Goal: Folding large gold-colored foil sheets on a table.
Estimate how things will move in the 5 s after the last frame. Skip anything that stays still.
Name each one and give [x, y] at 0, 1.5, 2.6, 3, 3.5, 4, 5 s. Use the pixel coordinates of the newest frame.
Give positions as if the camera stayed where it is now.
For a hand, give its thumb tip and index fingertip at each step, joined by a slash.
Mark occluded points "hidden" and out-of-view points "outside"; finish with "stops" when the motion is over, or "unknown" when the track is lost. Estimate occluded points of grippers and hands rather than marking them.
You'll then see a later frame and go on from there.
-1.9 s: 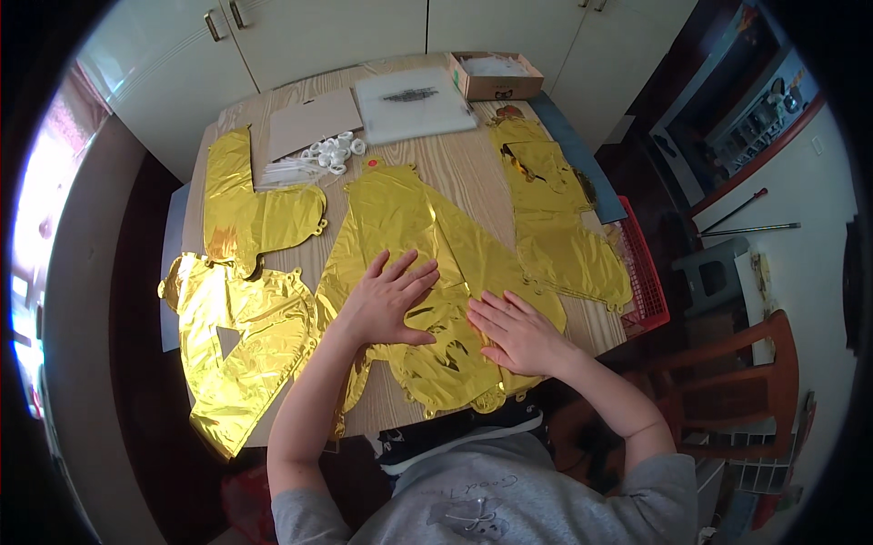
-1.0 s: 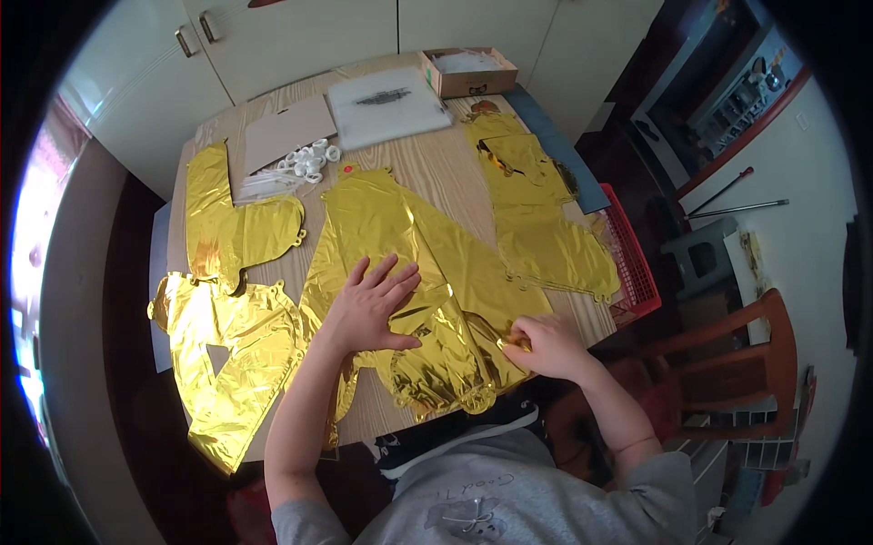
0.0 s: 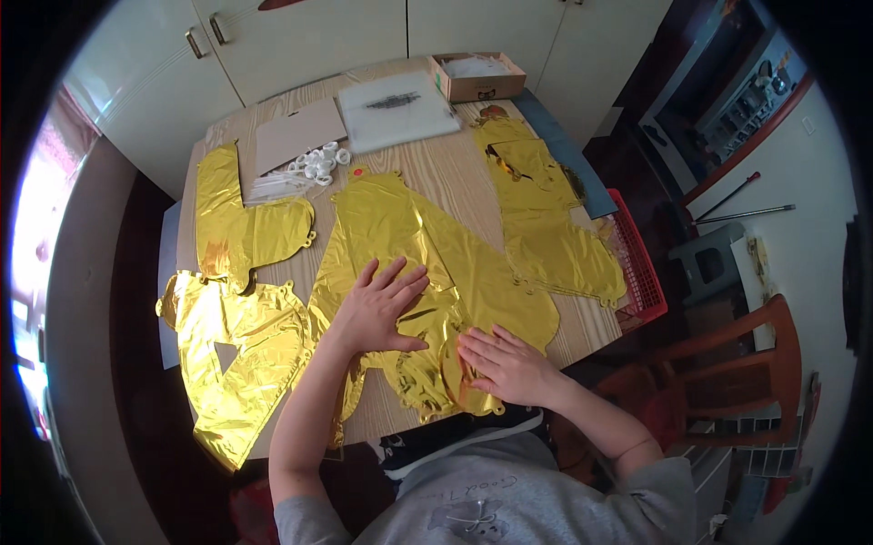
left hand: [423, 347]/[422, 277] [454, 344]/[454, 278] stops
right hand: [475, 387]/[463, 349] [473, 376]/[457, 320] [490, 380]/[474, 346] [509, 400]/[498, 391] [534, 316]/[545, 286] [518, 335]/[528, 303] [519, 330]/[531, 294]

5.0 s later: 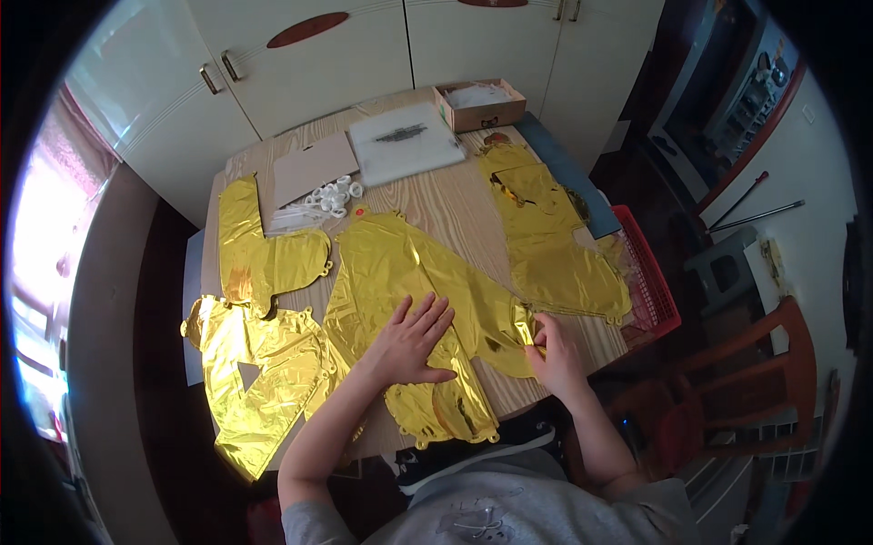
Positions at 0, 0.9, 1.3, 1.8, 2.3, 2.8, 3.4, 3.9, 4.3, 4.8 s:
left hand: [453, 375]/[447, 309] [449, 376]/[444, 310] [421, 312]/[410, 310] [419, 320]/[404, 316] [416, 318]/[397, 314] [417, 258]/[410, 257] [415, 263]/[406, 260] [416, 262]/[403, 258] [410, 260]/[401, 251] [445, 336]/[432, 289]
right hand: [526, 350]/[537, 315] [524, 333]/[535, 305] [420, 401]/[405, 383] [477, 339]/[455, 330] [478, 360]/[462, 349] [480, 360]/[462, 349] [482, 358]/[464, 346] [482, 361]/[467, 351] stops

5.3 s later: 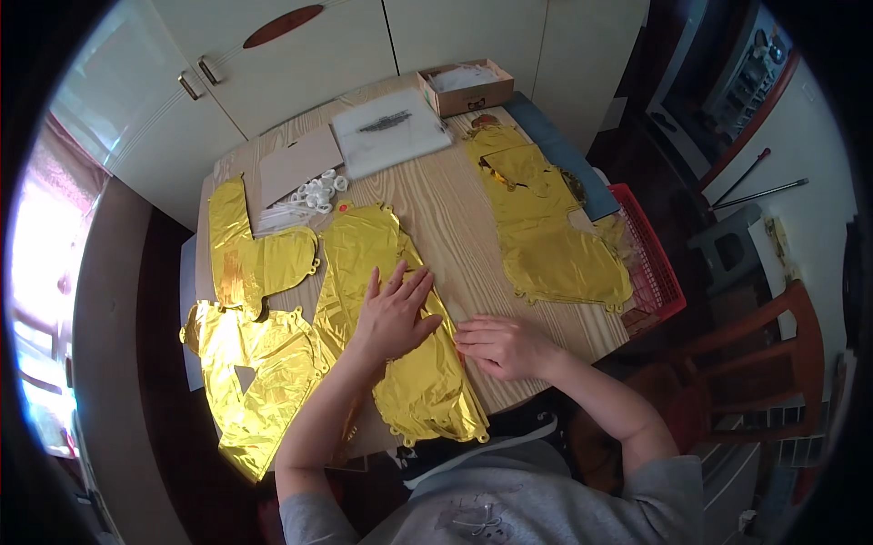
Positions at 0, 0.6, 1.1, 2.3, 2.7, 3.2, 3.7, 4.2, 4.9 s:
left hand: [438, 319]/[427, 273] [414, 263]/[414, 229] [428, 282]/[406, 216] [448, 322]/[429, 274] [425, 293]/[422, 263] [418, 262]/[405, 226] [412, 242]/[402, 218] [376, 378]/[347, 335] [401, 352]/[373, 304]
right hand: [477, 355]/[461, 346] [477, 357]/[462, 347] [480, 357]/[467, 352] [488, 350]/[466, 344] [487, 348]/[466, 343] [486, 350]/[465, 344] [490, 352]/[473, 347] [433, 317]/[430, 269] [448, 317]/[445, 266]

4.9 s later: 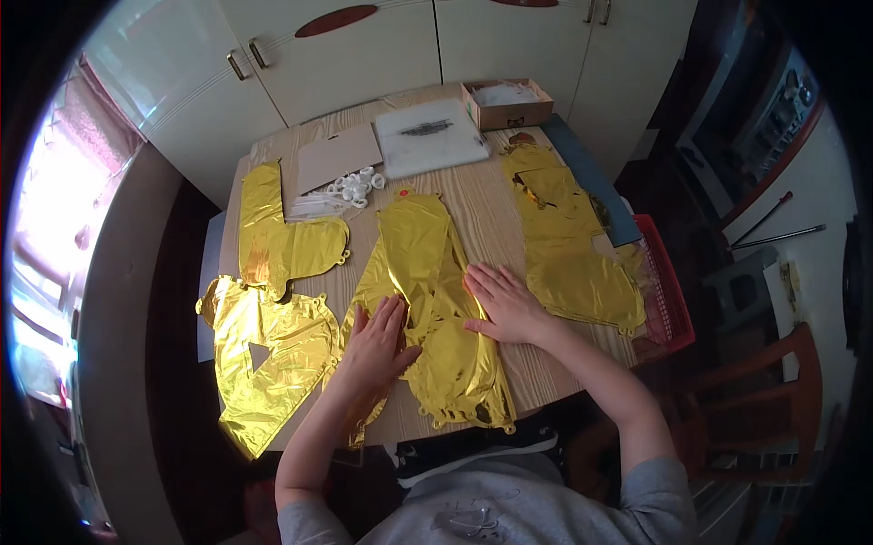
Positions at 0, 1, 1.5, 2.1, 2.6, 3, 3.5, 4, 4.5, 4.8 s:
large gold foil letter balloon: [427, 311] [426, 310] [430, 314] [435, 315] [438, 315] [445, 307] stops
left hand: [418, 350]/[397, 301] [381, 345]/[360, 312] [354, 407]/[321, 400] [349, 401]/[337, 405] [347, 392]/[333, 388] [472, 367]/[464, 349] [408, 308]/[402, 277] [415, 289]/[404, 256] stops
right hand: [467, 322]/[470, 273] [438, 338]/[425, 299] [425, 360]/[407, 328] [427, 342]/[414, 300] [435, 341]/[422, 299] [431, 318]/[437, 296] [466, 322]/[458, 316] [468, 327]/[468, 328] stops

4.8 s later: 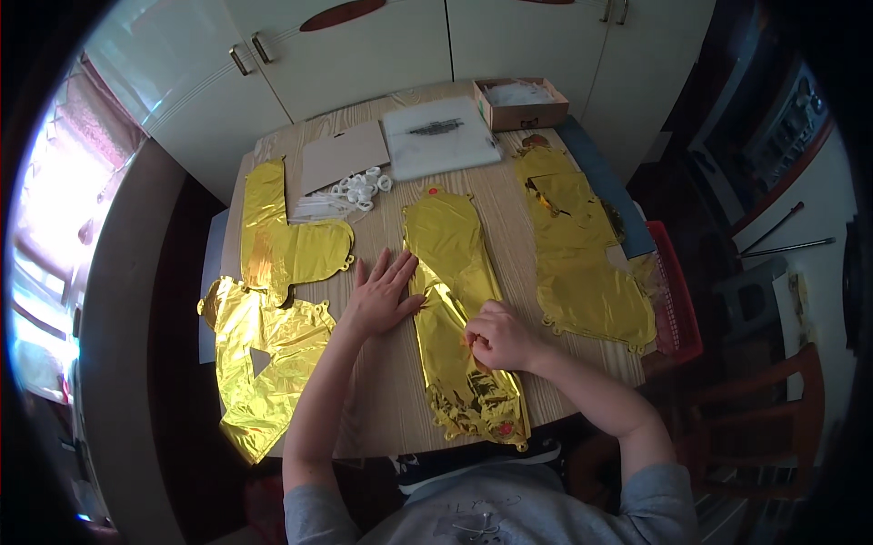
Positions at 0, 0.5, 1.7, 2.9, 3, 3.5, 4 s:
right hand: [475, 340]/[476, 341] [444, 368]/[426, 346] [458, 316]/[449, 285] [457, 323]/[450, 283] [456, 326]/[446, 287] [456, 331]/[442, 305] [456, 330]/[442, 304]

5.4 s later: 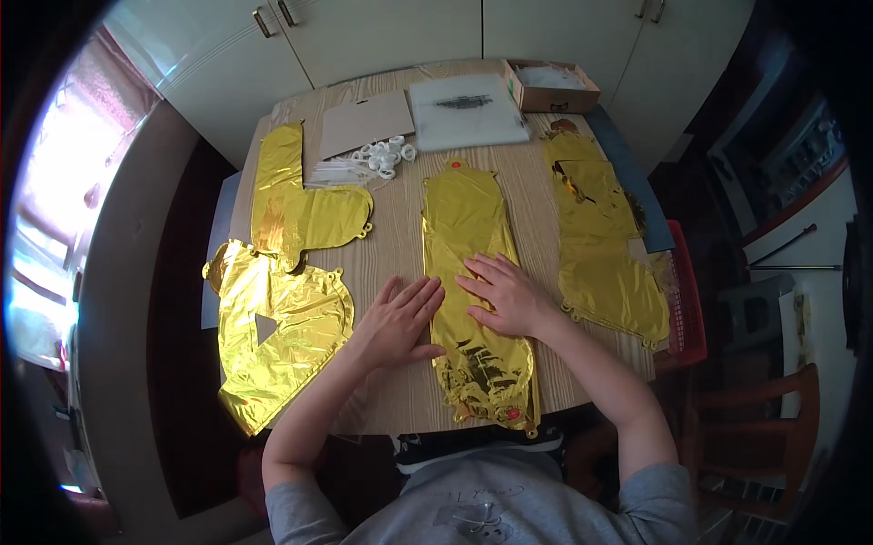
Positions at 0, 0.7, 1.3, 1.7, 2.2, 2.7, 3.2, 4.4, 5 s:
left hand: [443, 350]/[438, 285] [437, 279]/[425, 224] [439, 273]/[425, 217] [434, 250]/[420, 205] [444, 291]/[426, 236] [448, 284]/[430, 234] [447, 284]/[428, 233] [446, 262]/[423, 217] [447, 262]/[423, 218]
right hand: [472, 309]/[460, 277] [469, 309]/[455, 282] [457, 373]/[430, 363] [456, 379]/[431, 370] [464, 317]/[441, 296] [481, 182]/[486, 170] [470, 195]/[469, 179] [467, 173]/[479, 163] [474, 183]/[480, 178]

